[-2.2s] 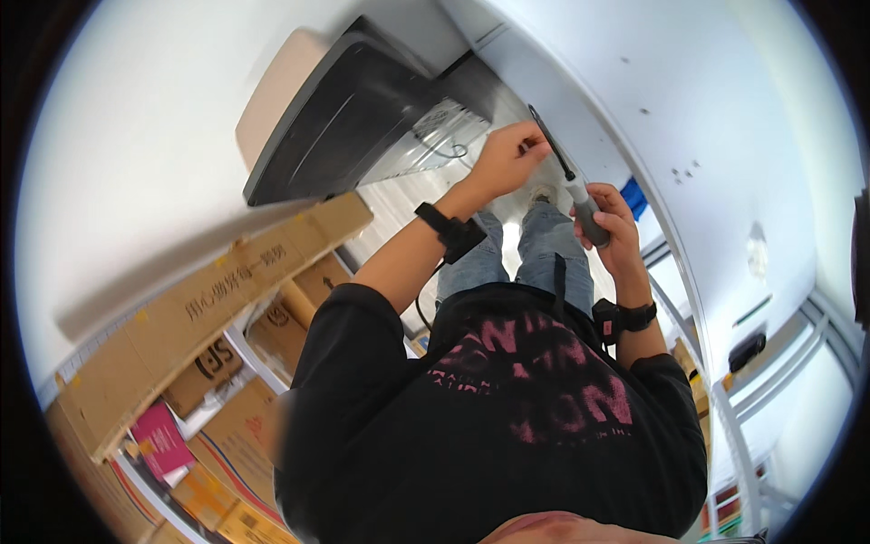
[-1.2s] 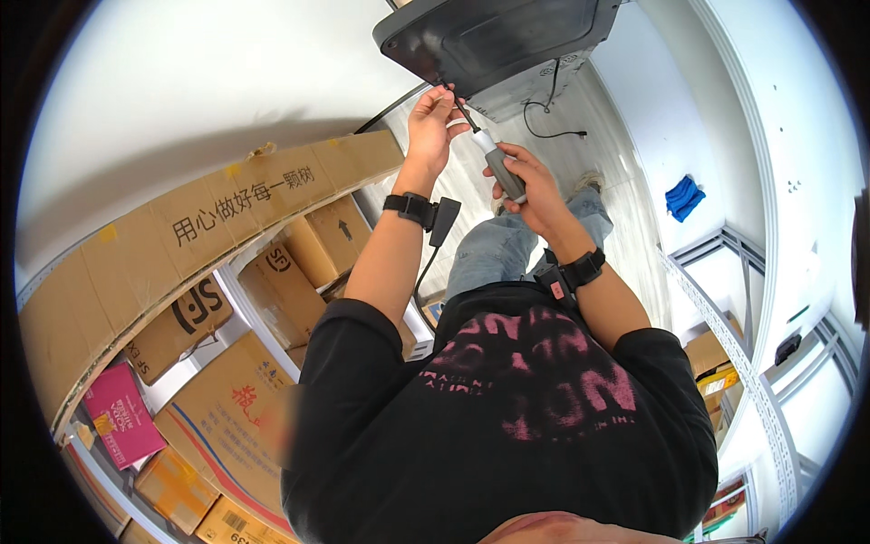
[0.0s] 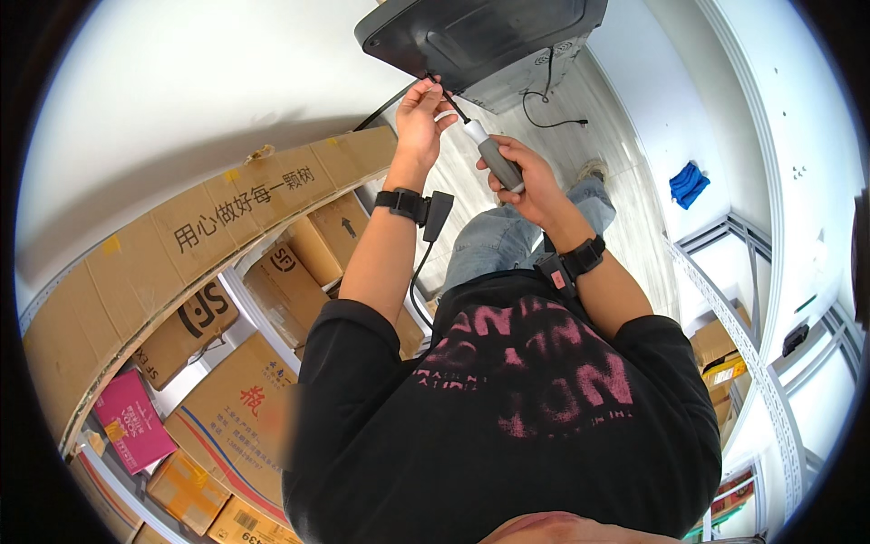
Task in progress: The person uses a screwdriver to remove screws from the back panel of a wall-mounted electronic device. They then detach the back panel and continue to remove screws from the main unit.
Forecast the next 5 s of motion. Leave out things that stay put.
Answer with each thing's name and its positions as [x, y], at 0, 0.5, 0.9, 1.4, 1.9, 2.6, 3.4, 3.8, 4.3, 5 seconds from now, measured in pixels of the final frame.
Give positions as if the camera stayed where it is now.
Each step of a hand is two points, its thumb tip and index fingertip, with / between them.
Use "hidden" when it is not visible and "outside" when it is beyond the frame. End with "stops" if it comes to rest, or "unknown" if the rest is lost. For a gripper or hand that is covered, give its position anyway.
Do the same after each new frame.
right hand: [505, 148]/[486, 141] [506, 149]/[487, 142] [508, 151]/[488, 143] [506, 147]/[487, 141] [486, 159]/[488, 134] [482, 166]/[482, 144] [488, 164]/[490, 142] stops

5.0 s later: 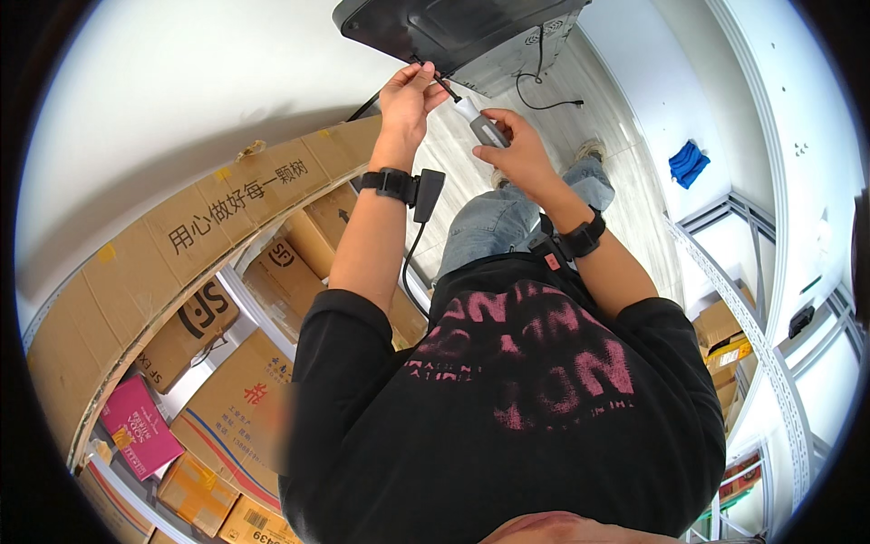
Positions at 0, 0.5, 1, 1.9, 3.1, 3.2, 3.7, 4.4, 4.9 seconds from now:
gray-handled screwdriver: [470, 114] [468, 116] [472, 119] [471, 119] [480, 127] stops
left hand: [427, 66]/[426, 68] [424, 67]/[430, 61] [427, 72]/[431, 62] [427, 70]/[430, 64] [444, 86]/[446, 81] stops
right hand: [481, 142]/[483, 115] [478, 147]/[477, 123] [478, 151]/[479, 126] [480, 148]/[479, 126] [499, 134]/[486, 138] [499, 133]/[485, 137] [501, 134]/[488, 134] [488, 141]/[489, 132] [489, 139]/[483, 135]

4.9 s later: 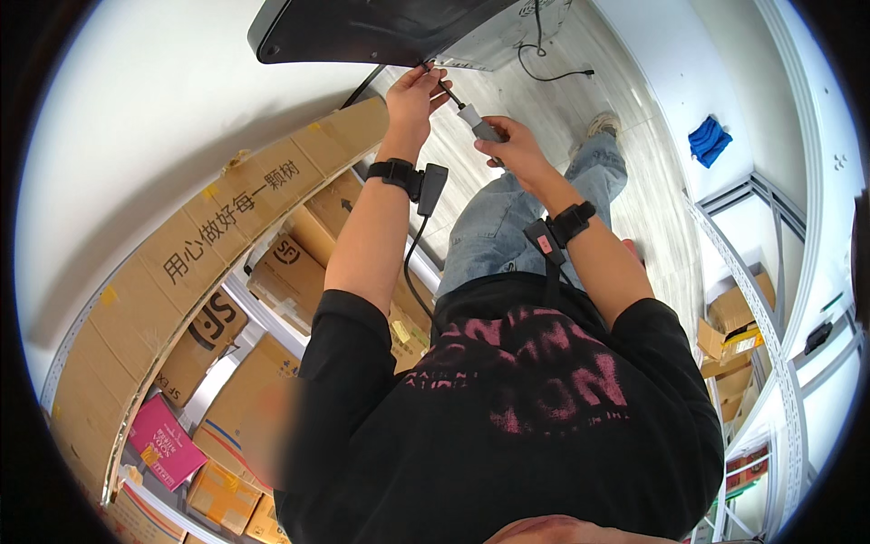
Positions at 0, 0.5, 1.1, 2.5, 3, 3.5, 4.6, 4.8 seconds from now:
gray-handled screwdriver: [473, 118] [473, 119] [472, 121] [473, 117] [474, 117] [477, 114] [533, 134] [627, 139]
small metal screw: hidden hidden hidden [426, 66] [425, 66] [429, 66] [464, 73] [593, 54]
left hand: [434, 72]/[435, 68] [433, 72]/[434, 68] [435, 72]/[435, 68] [432, 68]/[433, 69] [429, 72]/[434, 68] [433, 70]/[435, 69] [462, 68]/[471, 68] [590, 43]/[594, 50]
right hand: [484, 131]/[478, 125] [479, 137]/[480, 126] [483, 134]/[476, 126] [478, 142]/[482, 122] [482, 134]/[483, 120] [483, 139]/[491, 115] [542, 161]/[546, 132] [630, 177]/[640, 147]

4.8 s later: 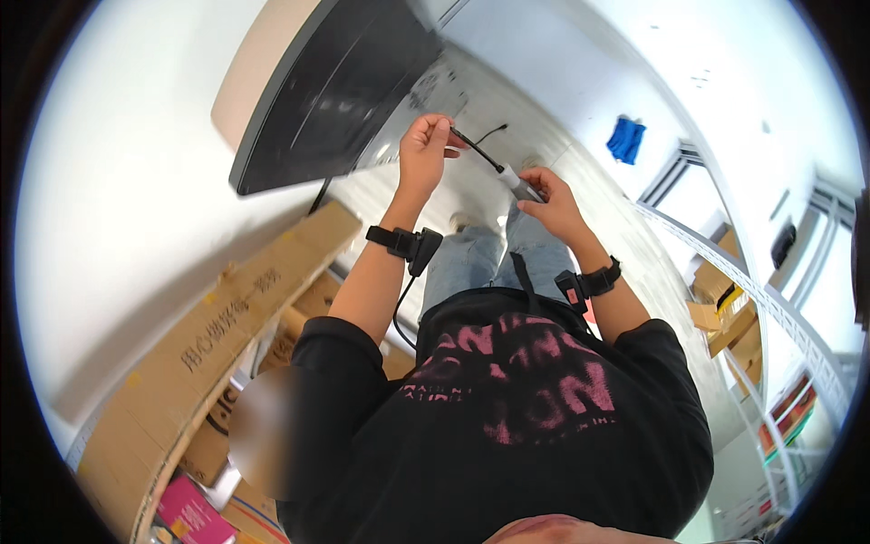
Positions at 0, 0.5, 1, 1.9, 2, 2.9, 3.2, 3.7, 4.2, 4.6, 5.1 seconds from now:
gray-handled screwdriver: [508, 177] [660, 156] [664, 136] [393, 195] [379, 206] [373, 214] [372, 212] stops
small metal screw: [450, 126] [669, 62] hidden hidden hidden hidden hidden hidden hidden hidden hidden
left hand: [444, 120]/[451, 123] [668, 60]/[666, 55] [670, 68]/[674, 57] [343, 170]/[354, 158] [333, 175]/[344, 164] [328, 177]/[333, 165] stops
right hand: [521, 204]/[522, 178] [654, 186]/[664, 164] [664, 167]/[667, 141] [416, 206]/[405, 198] [400, 217]/[390, 209] [390, 224]/[382, 215] [389, 222]/[380, 215] [383, 230]/[383, 209] stops

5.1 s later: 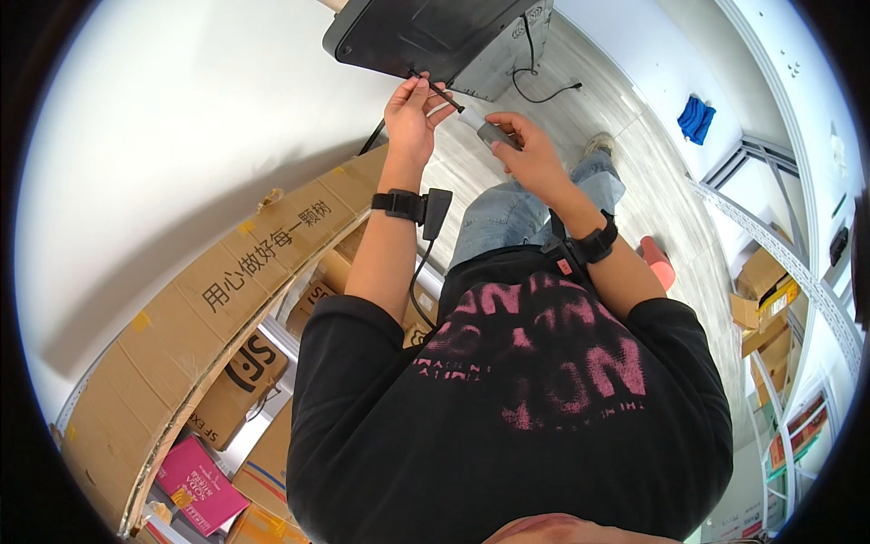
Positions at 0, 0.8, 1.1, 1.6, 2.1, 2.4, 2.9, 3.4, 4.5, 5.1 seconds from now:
gray-handled screwdriver: [474, 120] [477, 119] [478, 121] [481, 121] [480, 121] [480, 119] [595, 73] outside outside outside
black plastic back panel: [428, 29] [428, 29] [428, 29] [428, 29] [428, 29] [428, 29] [428, 29] [469, 13] [480, 12] [480, 4]
left hand: [421, 81]/[427, 78] [427, 75]/[433, 72] [427, 76]/[435, 71] [427, 82]/[434, 71] [425, 81]/[432, 71] [427, 84]/[432, 73] [439, 95]/[446, 91] [436, 96]/[446, 89] [448, 91]/[437, 93] [453, 91]/[435, 96]
right hand: [493, 147]/[488, 120] [490, 149]/[493, 119] [494, 149]/[491, 122] [500, 153]/[496, 121] [498, 154]/[496, 119] [501, 154]/[496, 122] [565, 87]/[569, 78] outside outside outside

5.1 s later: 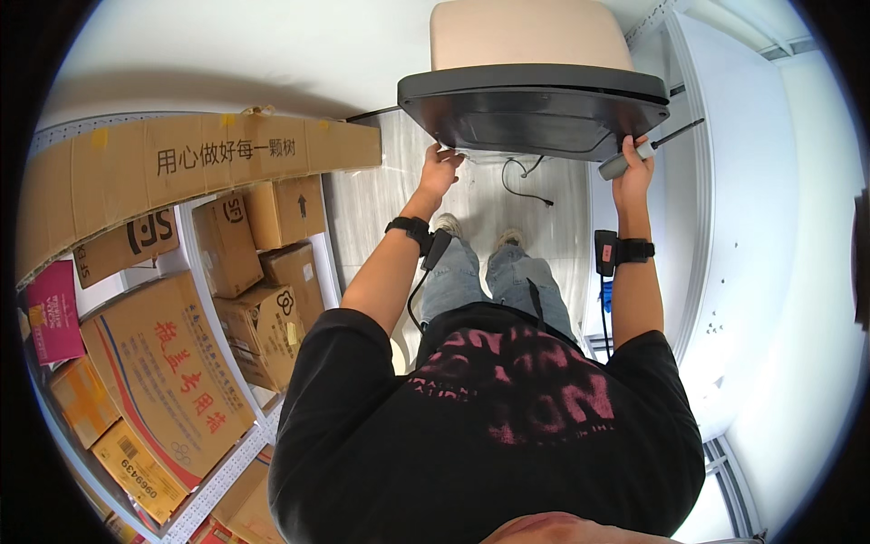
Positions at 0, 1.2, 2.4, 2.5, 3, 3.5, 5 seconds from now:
gray-handled screwdriver: [644, 151] [649, 196] [704, 257] [710, 281] [667, 432] [661, 473] [786, 393]
black plastic back panel: [533, 122] [538, 147] [607, 206] [624, 220] [668, 356] [698, 420] [814, 313]
left hand: [457, 154]/[442, 143] [443, 146]/[431, 134] [489, 193]/[492, 182] [505, 192]/[509, 181] [601, 248]/[611, 243] [676, 298]/[678, 296] [773, 200]/[779, 191]
right hand: [628, 137]/[632, 134] [634, 176]/[638, 177] [701, 237]/[699, 239] [710, 262]/[708, 256] [681, 419]/[679, 414] [675, 464]/[678, 459] [799, 376]/[795, 376]

